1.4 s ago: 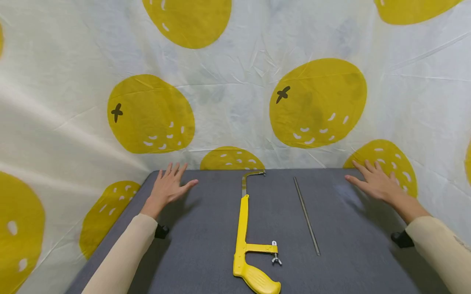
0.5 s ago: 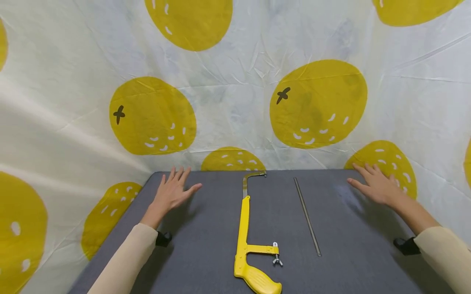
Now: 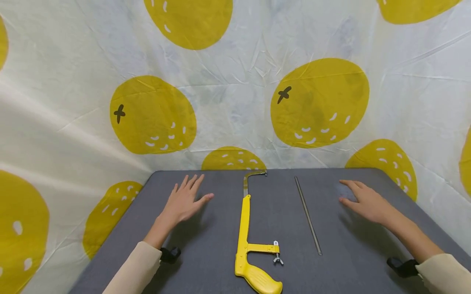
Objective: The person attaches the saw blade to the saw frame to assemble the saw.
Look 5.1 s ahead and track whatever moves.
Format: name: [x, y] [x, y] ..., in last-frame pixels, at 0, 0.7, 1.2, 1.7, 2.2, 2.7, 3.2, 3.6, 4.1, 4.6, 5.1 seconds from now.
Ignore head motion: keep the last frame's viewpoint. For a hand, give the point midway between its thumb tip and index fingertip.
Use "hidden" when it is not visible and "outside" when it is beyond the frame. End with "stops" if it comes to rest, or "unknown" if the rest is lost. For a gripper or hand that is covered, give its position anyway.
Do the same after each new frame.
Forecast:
thin metal saw blade: [308, 215] [308, 215] [305, 215] [305, 214] [305, 213] [302, 210] [302, 213] [291, 204] [282, 201] [278, 202] [277, 202]
left hand: [212, 186] [261, 228] [264, 257] [263, 259] [262, 254] stops
right hand: [344, 191] [312, 224] [311, 229] [315, 226] [315, 224] [311, 226] [310, 233] [299, 222] [290, 219] [287, 222] [286, 224]

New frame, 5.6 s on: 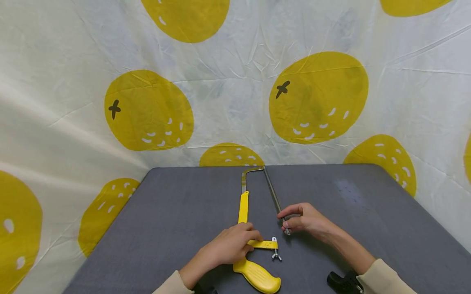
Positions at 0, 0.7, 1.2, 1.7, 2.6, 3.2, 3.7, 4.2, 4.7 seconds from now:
right hand: [285, 221] [281, 227] [279, 229] [278, 230] [280, 234] [285, 253] [286, 259] [286, 263] [286, 263]

